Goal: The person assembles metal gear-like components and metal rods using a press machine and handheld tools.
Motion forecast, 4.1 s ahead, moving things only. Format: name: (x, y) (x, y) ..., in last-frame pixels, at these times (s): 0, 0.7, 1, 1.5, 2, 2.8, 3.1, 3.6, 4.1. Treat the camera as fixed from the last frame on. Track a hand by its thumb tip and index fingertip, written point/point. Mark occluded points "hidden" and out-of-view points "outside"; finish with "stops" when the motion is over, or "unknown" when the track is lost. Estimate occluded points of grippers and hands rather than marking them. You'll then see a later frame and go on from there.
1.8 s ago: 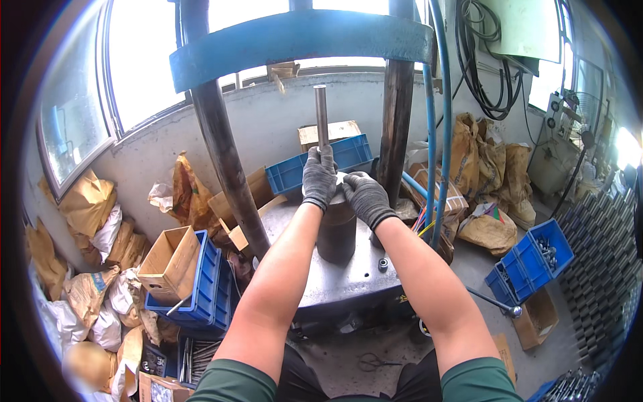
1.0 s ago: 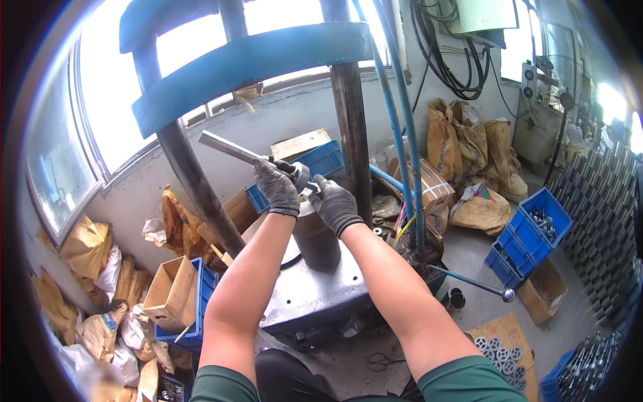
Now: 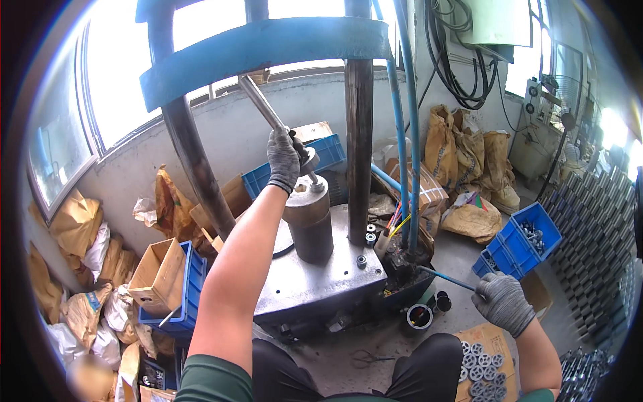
steel rod with gear disc: (281, 132) (293, 126) (314, 120) (309, 120) stops
blue press lever with ball knob: (457, 282) (451, 238) (453, 245) (457, 270) (455, 276) (450, 278) (444, 285) stops
left hand: (277, 121)/(290, 133) (292, 116)/(300, 130) (315, 110)/(316, 126) (309, 109)/(313, 128) stops
right hand: (480, 297)/(484, 295) (456, 187)/(469, 164) (469, 204)/(469, 201) (487, 264)/(485, 259) (488, 290)/(480, 260) (479, 296)/(472, 281) (470, 318)/(466, 312) (470, 324)/(466, 321) (470, 328)/(466, 323)

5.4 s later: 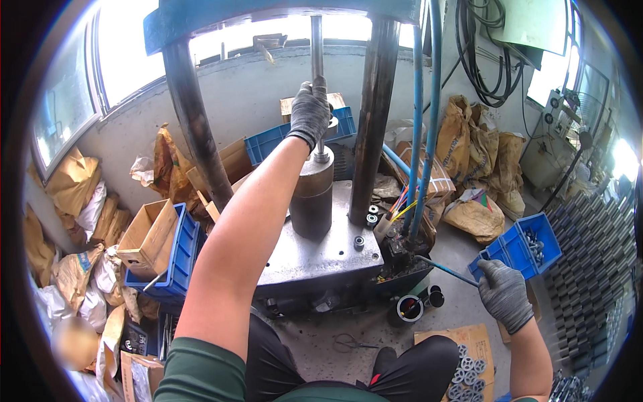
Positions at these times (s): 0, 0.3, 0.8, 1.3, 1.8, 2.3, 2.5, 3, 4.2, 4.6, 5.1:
blue press lever with ball knob: (453, 272) (450, 276) (446, 279) (447, 286) (450, 278) (453, 264) (447, 278) (448, 289) (447, 290) (446, 288) (453, 272)
right hand: (487, 278)/(483, 266) (479, 290)/(472, 279) (470, 307)/(464, 300) (465, 328)/(460, 321) (479, 292)/(475, 277) (489, 245)/(489, 219) (475, 304)/(470, 297) (461, 336)/(459, 331) (462, 340)/(461, 336) (462, 334)/(460, 330) (482, 270)/(483, 269)

